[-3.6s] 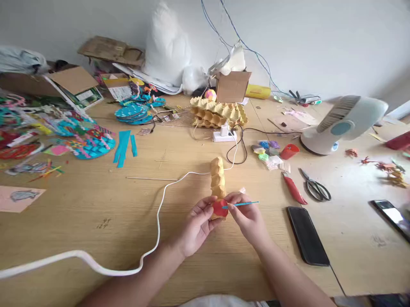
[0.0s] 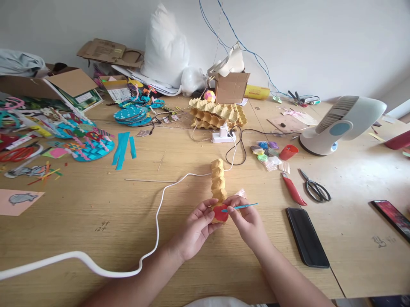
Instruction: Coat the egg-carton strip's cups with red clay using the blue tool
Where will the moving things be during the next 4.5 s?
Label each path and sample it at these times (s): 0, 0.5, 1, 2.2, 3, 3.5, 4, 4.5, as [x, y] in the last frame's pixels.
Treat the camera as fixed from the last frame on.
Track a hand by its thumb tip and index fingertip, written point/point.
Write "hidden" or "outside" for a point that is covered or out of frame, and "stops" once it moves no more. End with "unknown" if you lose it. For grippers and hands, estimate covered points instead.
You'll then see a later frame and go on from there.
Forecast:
left hand: [214, 210]/[216, 201] [214, 211]/[217, 201] [212, 211]/[215, 200] [213, 211]/[215, 200] [214, 212]/[215, 202] [214, 217]/[217, 199] [221, 220]/[221, 200] [221, 220]/[218, 201]
right hand: [229, 206]/[231, 211] [230, 203]/[231, 208] [228, 206]/[230, 211] [228, 206]/[230, 212] [232, 202]/[233, 209] [235, 201]/[235, 210] [240, 199]/[239, 207] [239, 197]/[239, 205]

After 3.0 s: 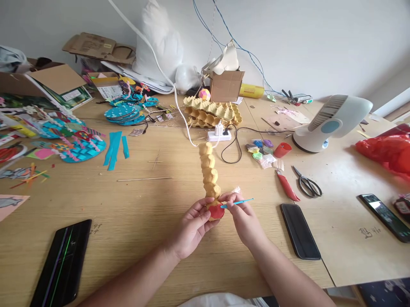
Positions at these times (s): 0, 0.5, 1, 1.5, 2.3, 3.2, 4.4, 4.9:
blue sculpting tool: [237, 203] [239, 203] [241, 200] [240, 199] [232, 211] [234, 217] stops
left hand: [210, 211]/[211, 200] [210, 215]/[213, 197] [217, 218]/[217, 199] [217, 218]/[214, 199] [211, 217]/[210, 200] [216, 220]/[211, 203] stops
right hand: [228, 200]/[228, 207] [231, 199]/[231, 207] [235, 196]/[235, 204] [235, 194]/[235, 202] [222, 212]/[224, 213] [221, 215]/[224, 218] [222, 214]/[221, 217] [223, 213]/[226, 217]

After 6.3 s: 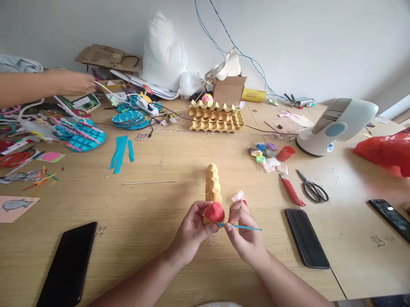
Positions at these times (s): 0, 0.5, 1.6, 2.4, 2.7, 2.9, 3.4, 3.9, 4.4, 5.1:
blue sculpting tool: [240, 227] [237, 228] [240, 222] [237, 219] [237, 218] [238, 218] [240, 216] [238, 218] [241, 218] [242, 211]
right hand: [226, 222]/[231, 230] [223, 223]/[227, 229] [228, 219]/[232, 226] [224, 219]/[228, 223] [225, 217]/[228, 222] [225, 217]/[228, 222] [229, 217]/[233, 220] [225, 217]/[230, 222] [229, 220]/[232, 224] [236, 211]/[237, 217]

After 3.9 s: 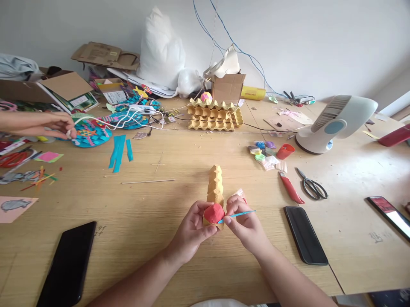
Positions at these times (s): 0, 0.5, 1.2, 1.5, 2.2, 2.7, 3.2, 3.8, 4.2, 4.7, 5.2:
yellow egg-carton strip with red clay: [216, 195] [216, 196] [215, 192] [218, 196] [216, 195] [208, 188] [215, 190] stops
blue sculpting tool: [237, 216] [241, 217] [241, 209] [237, 213] [245, 209] [239, 213] [242, 210] [242, 214] [243, 216] stops
left hand: [215, 227]/[213, 209] [214, 227]/[212, 208] [216, 228]/[212, 207] [216, 231]/[213, 210] [214, 228]/[212, 207] [212, 223]/[206, 203] [214, 223]/[212, 202] [206, 214]/[209, 204] stops
right hand: [225, 216]/[229, 220] [228, 219]/[232, 222] [235, 209]/[236, 215] [229, 215]/[231, 218] [240, 209]/[239, 213] [226, 208]/[229, 212] [227, 207]/[231, 210] [227, 213]/[232, 215] [227, 214]/[233, 216] [226, 216]/[234, 217] [229, 210]/[234, 215]

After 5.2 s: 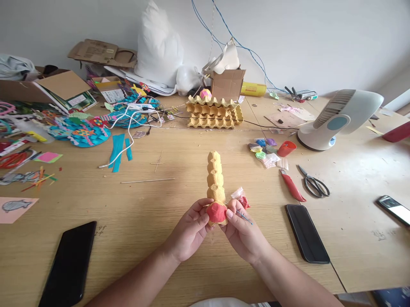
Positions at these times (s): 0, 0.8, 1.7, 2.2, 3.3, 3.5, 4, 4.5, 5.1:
blue sculpting tool: [243, 217] [242, 216] [240, 218] [251, 211] [239, 211] [238, 210] [237, 212] [237, 217] [237, 218]
left hand: [207, 214]/[210, 201] [208, 213]/[210, 200] [211, 217]/[211, 196] [211, 215]/[209, 195] [212, 218]/[210, 198] [213, 220]/[212, 199] [213, 218]/[212, 198] [215, 219]/[212, 199] [217, 220]/[213, 200]
right hand: [229, 209]/[234, 213] [229, 210]/[235, 213] [224, 214]/[233, 217] [238, 204]/[231, 209] [227, 212]/[230, 215] [225, 211]/[227, 213] [225, 210]/[229, 215] [224, 212]/[231, 219] [223, 214]/[230, 221]

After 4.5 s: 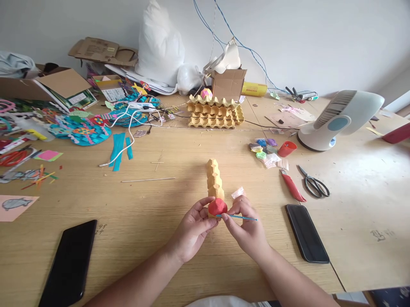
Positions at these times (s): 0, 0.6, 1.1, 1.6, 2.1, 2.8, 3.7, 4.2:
yellow egg-carton strip with red clay: [215, 189] [217, 189] [218, 191] [219, 191] [220, 192] [222, 194] [223, 197] [224, 197]
blue sculpting tool: [237, 217] [237, 217] [238, 214] [240, 216] [240, 208] [240, 209] [239, 208] [244, 208]
left hand: [216, 219]/[213, 199] [217, 220]/[214, 200] [218, 220]/[215, 201] [219, 221]/[215, 202] [220, 222]/[216, 203] [214, 221]/[213, 200] [217, 228]/[218, 207] [213, 228]/[215, 206]
right hand: [224, 212]/[231, 219] [224, 213]/[231, 220] [226, 210]/[232, 217] [226, 210]/[232, 218] [229, 205]/[236, 213] [230, 211]/[233, 213] [230, 211]/[233, 214] [235, 210]/[238, 214]

